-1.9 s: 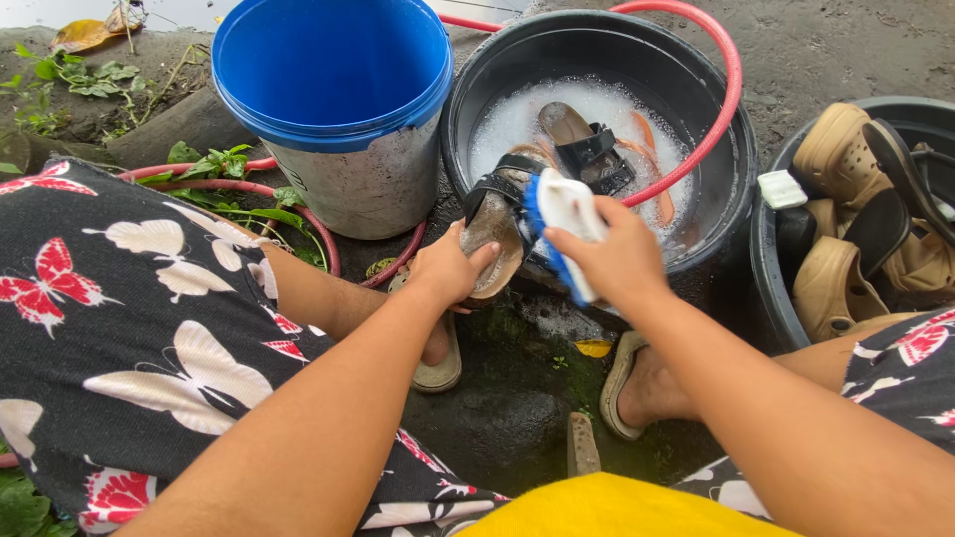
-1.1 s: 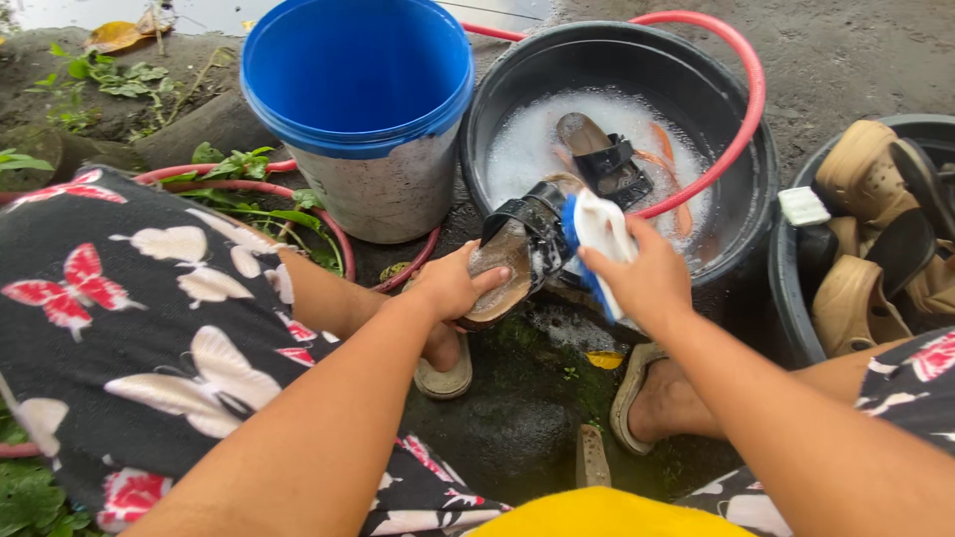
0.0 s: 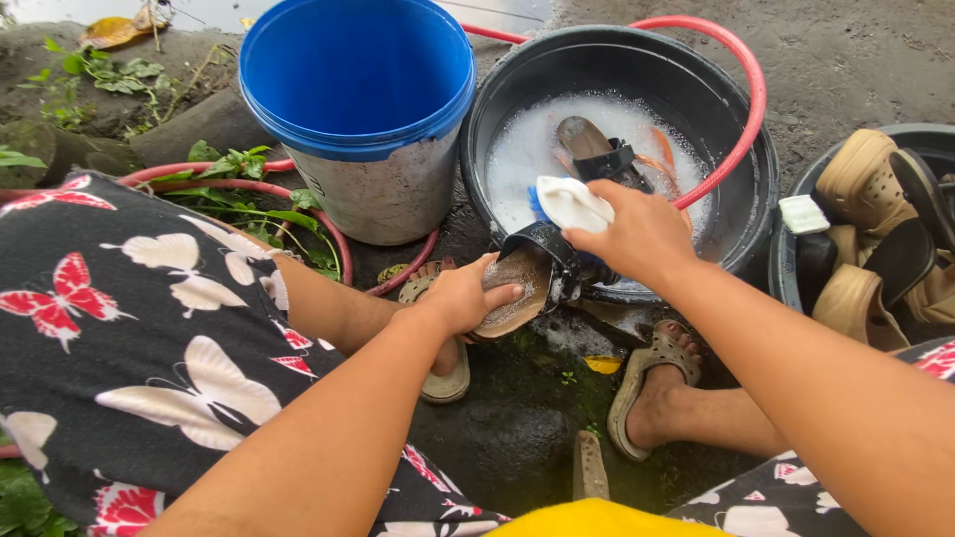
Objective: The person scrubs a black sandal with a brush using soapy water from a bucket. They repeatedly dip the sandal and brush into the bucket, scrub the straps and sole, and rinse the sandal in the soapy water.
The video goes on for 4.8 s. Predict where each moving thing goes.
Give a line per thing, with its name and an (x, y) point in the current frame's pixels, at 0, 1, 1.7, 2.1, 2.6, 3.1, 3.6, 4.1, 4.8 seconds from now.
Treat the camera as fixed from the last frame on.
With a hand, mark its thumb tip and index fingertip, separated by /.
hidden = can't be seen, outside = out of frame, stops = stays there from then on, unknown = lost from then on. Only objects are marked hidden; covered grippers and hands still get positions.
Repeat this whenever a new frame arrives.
black two-strap sandal: (537, 273) (529, 199) (540, 229) (536, 234) (533, 244) (507, 231) (526, 239) (560, 231) (546, 246)
white scrub brush with blue bristles: (573, 212) (643, 170) (595, 191) (587, 195) (595, 182) (627, 254) (627, 226) (627, 262) (627, 315)
left hand: (521, 294)/(494, 253) (492, 229)/(471, 196) (508, 247)/(499, 209) (509, 253)/(494, 216) (515, 261)/(493, 233) (482, 254)/(486, 263) (497, 219)/(539, 256) (556, 260)/(545, 258) (533, 263)/(543, 263)
right hand: (565, 238)/(590, 190) (633, 176)/(657, 154) (578, 209)/(614, 168) (570, 213)/(606, 167) (582, 189)/(606, 156) (635, 258)/(645, 237) (624, 230)/(634, 206) (584, 275)/(611, 262) (596, 316)/(613, 296)

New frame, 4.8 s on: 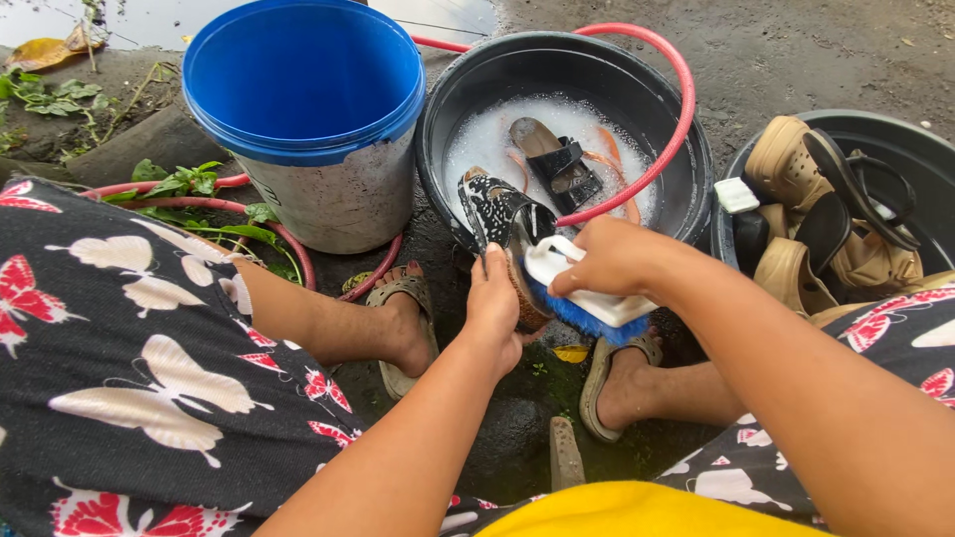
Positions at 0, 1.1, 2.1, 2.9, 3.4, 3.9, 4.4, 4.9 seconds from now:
black two-strap sandal: (504, 231) (499, 226) (494, 234) (503, 239) (497, 238) (498, 213) (492, 218) (504, 246)
white scrub brush with blue bristles: (585, 289) (570, 276) (538, 248) (567, 303) (564, 306) (584, 224) (586, 224) (548, 220)
left hand: (492, 247)/(504, 249) (483, 241)/(495, 244) (481, 252)/(501, 252) (473, 261)/(515, 270) (462, 253)/(510, 263) (459, 254)/(452, 249) (458, 271)/(484, 215) (470, 242)/(458, 210)
right hand: (555, 292)/(571, 274) (544, 284)/(577, 256) (511, 247)/(541, 235) (542, 308)/(574, 281) (544, 317)/(564, 278) (602, 232)/(588, 218) (592, 211)/(585, 206) (551, 240)/(557, 194)

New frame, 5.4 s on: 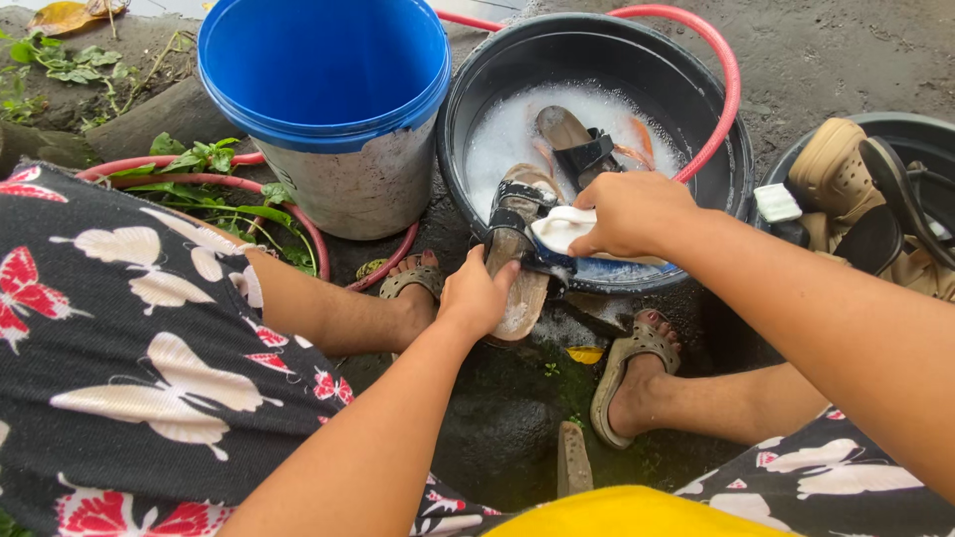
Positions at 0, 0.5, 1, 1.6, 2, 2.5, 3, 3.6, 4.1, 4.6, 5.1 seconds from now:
black two-strap sandal: (521, 248) (521, 255) (525, 257) (530, 252) (528, 237) (516, 203) (497, 191) (544, 176) (521, 191) (516, 212) (533, 181)
white scrub brush with blue bristles: (576, 236) (573, 239) (582, 238) (596, 222) (652, 224) (626, 247) (608, 194) (628, 211) (596, 234) (598, 237) (621, 209)
left hand: (514, 264)/(477, 246) (516, 274)/(483, 261) (521, 277)/(488, 265) (522, 268)/(483, 255) (511, 266)/(492, 252) (505, 249)/(486, 224) (502, 223)/(466, 209) (531, 165)/(518, 192) (529, 219)/(520, 233) (516, 232)/(507, 240) (544, 208)/(540, 218)
right hand: (573, 258)/(581, 210) (548, 248)/(552, 212) (552, 252)/(553, 212) (572, 239)/(571, 198) (655, 187)/(641, 206) (638, 271)/(616, 265) (601, 197)/(611, 181) (637, 220)/(637, 202) (597, 242)/(587, 235) (605, 258)/(582, 253) (633, 213)/(621, 202)

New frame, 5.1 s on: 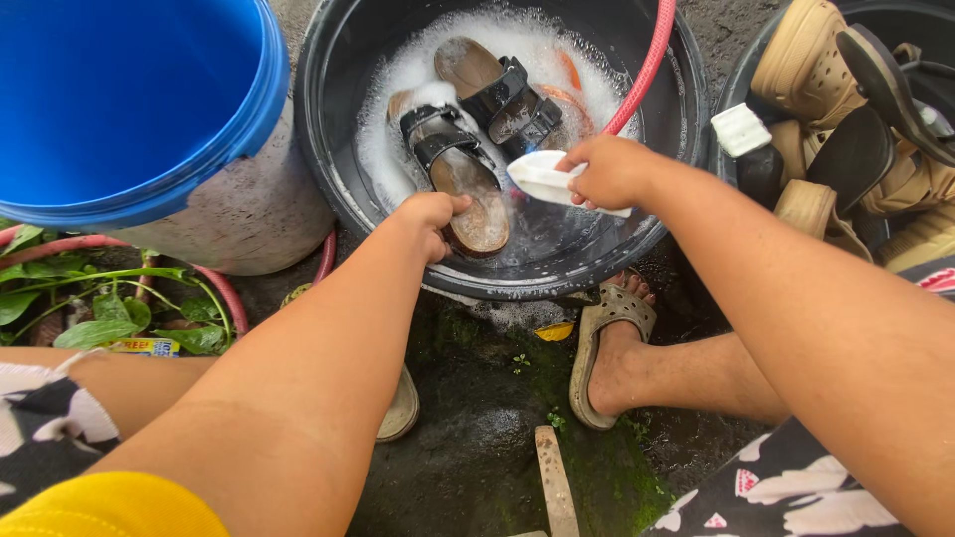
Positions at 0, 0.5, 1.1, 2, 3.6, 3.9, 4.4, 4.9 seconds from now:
black two-strap sandal: (451, 164) (443, 84) (422, 112) (437, 158) hidden (176, 124) (228, 137) hidden
white scrub brush with blue bristles: (558, 180) (497, 230) stops
left hand: (471, 196)/(473, 204) (473, 149)/(433, 141) (418, 114)/(407, 115) (433, 198)/(443, 149) unknown
right hand: (571, 186)/(556, 171) (512, 171)/(494, 179) (521, 202)/(508, 174) (539, 222)/(548, 178) (567, 159)/(559, 167) (565, 172)/(562, 178) (546, 124)/(547, 125) (509, 198)/(501, 165)

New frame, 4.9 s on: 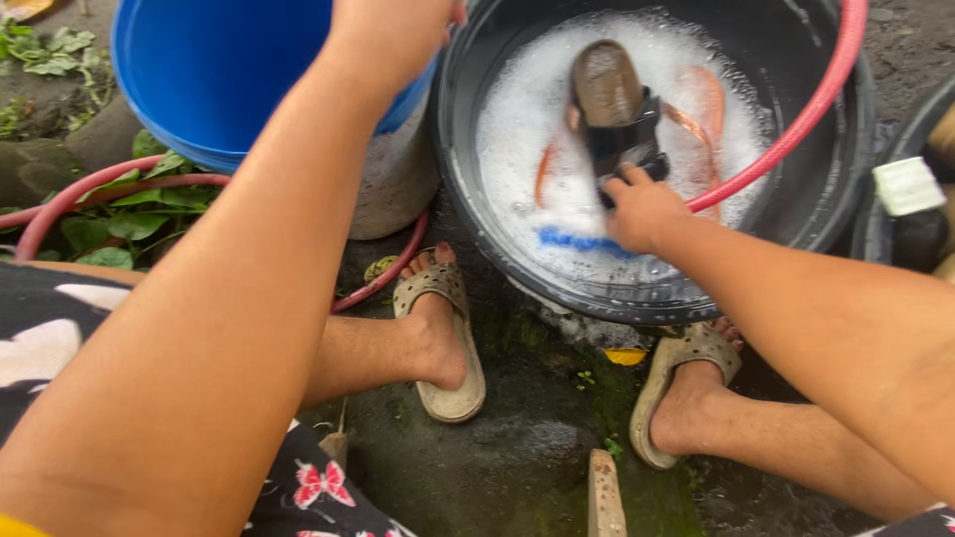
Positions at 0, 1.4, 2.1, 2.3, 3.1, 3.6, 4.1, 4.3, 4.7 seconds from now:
black two-strap sandal: (616, 122) (575, 174) (522, 196) (509, 215) (508, 224) (522, 230) (511, 229) (511, 233) (515, 251)
white scrub brush with blue bristles: (582, 242) (587, 231) (663, 300) (665, 295) (697, 288) outside outside outside (943, 221)
left hand: (454, 3)/(458, 23) (524, 204)/(523, 172) (478, 231)/(475, 224) (469, 252)/(474, 248) (462, 291)/(469, 282) (461, 289)/(454, 274) (450, 286)/(447, 270) (450, 286)/(449, 273) (432, 297)/(434, 285)
right hand: (614, 219)/(612, 183) (592, 271)/(607, 224) (690, 288)/(663, 286) (705, 304)/(681, 263) (693, 295)/(752, 242) (922, 186)/outside outside outside outside/(951, 190)

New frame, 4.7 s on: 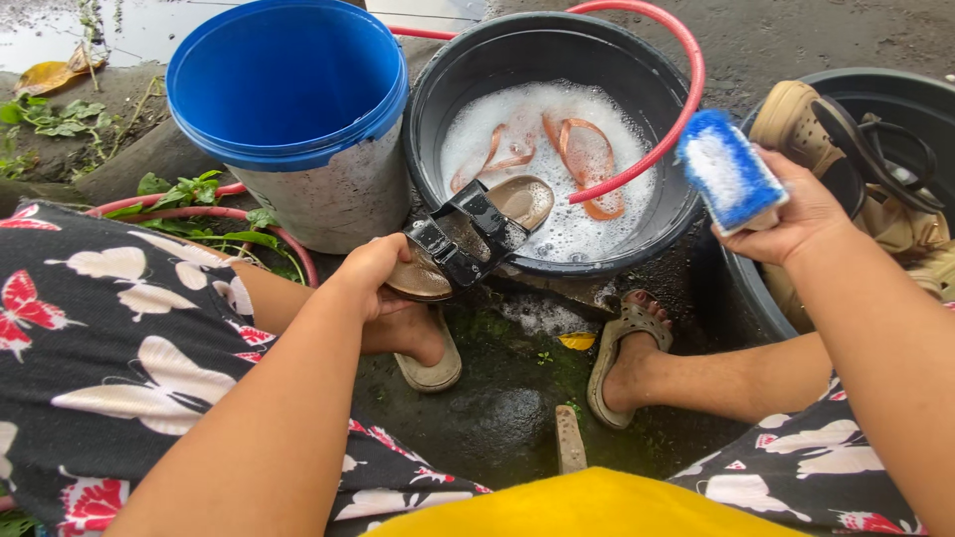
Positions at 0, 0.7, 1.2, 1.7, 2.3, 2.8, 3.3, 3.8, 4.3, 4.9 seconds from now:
white scrub brush with blue bristles: (731, 173) (557, 199) (551, 230) (555, 197) (541, 213) (556, 219) (595, 205) (553, 218) (529, 203) (580, 196)
left hand: (405, 252)/(406, 250) (419, 251)/(393, 242) (419, 254)/(393, 244) (422, 258)/(394, 245) stops
right hand: (743, 147)/(727, 150) (538, 224)/(560, 176) (539, 246)/(551, 195) (538, 232)/(551, 176) (538, 233)/(549, 181) (538, 234)/(555, 187) (563, 232)/(578, 179) (544, 240)/(554, 188) (529, 229)/(540, 180) (567, 226)/(577, 172)

